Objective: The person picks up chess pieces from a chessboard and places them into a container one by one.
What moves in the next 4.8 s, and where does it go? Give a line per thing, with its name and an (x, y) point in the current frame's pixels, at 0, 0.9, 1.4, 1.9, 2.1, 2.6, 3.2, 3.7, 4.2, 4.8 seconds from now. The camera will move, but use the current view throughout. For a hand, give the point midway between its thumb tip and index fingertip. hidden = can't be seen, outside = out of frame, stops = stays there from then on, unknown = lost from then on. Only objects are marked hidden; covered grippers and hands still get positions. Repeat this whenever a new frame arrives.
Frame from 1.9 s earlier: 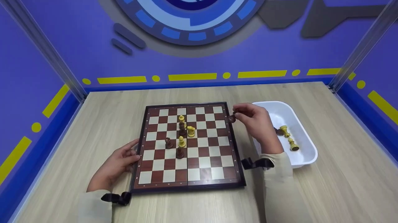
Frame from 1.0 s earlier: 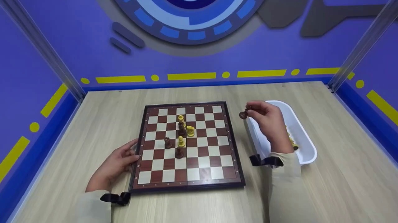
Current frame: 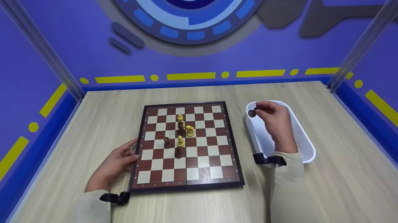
dark brown chess piece: (252, 113) (256, 117) (267, 127) stops
right hand: (257, 110) (260, 114) (260, 115) (259, 114) (257, 114) (249, 113) (232, 115) (222, 119) (214, 123) (204, 130)

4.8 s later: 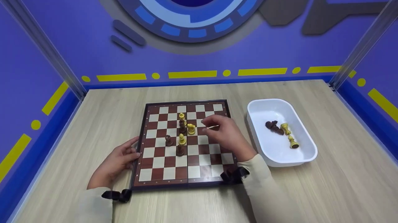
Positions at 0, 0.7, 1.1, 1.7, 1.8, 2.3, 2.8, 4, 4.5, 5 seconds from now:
dark brown chess piece: (180, 150) (180, 150) (180, 150) (180, 150) (180, 150) (179, 150) (179, 150) (184, 147) (194, 136) (205, 128)
right hand: (205, 128) (194, 137) (189, 142) (182, 148) (181, 149) (179, 150) (179, 150) (185, 144) (195, 135) (207, 126)

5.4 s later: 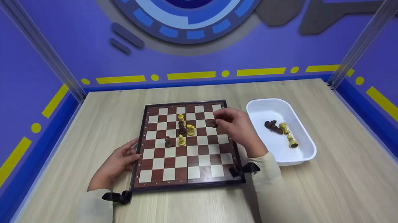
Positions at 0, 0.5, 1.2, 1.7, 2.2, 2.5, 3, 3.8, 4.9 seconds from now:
dark brown chess piece: (215, 123) (230, 116) (239, 113) (246, 113) (253, 112) (254, 112) (257, 114) (257, 120) (259, 125)
right hand: (217, 120) (231, 114) (244, 110) (250, 110) (256, 109) (258, 109) (261, 110) (260, 114) (257, 113)

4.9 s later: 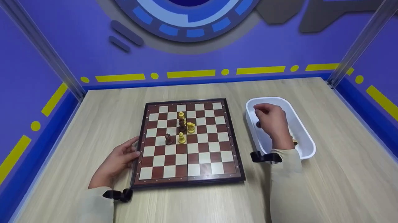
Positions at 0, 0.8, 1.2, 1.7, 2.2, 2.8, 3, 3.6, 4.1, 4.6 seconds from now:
right hand: (257, 111) (243, 110) (232, 112) (220, 117) (211, 120) (198, 128) (194, 131) (185, 138) stops

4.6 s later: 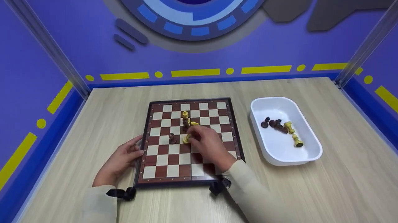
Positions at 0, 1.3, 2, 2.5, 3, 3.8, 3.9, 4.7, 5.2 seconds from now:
cream yellow chess bishop: (187, 138) (188, 138) (195, 132) (205, 127) (216, 122) (237, 114) (239, 114) (254, 109) (264, 108)
right hand: (190, 139) (187, 139) (195, 132) (205, 126) (217, 120) (237, 112) (239, 111) (254, 107) (263, 105)

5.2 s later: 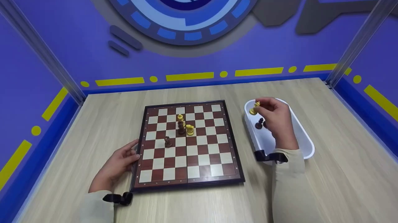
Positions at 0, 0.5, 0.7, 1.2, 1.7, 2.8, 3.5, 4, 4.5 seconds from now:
cream yellow chess bishop: (255, 108) (259, 110) (260, 110) (261, 111) (260, 129) stops
right hand: (256, 107) (261, 107) (262, 107) (263, 109) (264, 108) (253, 108) (229, 111) (215, 117) (207, 119)

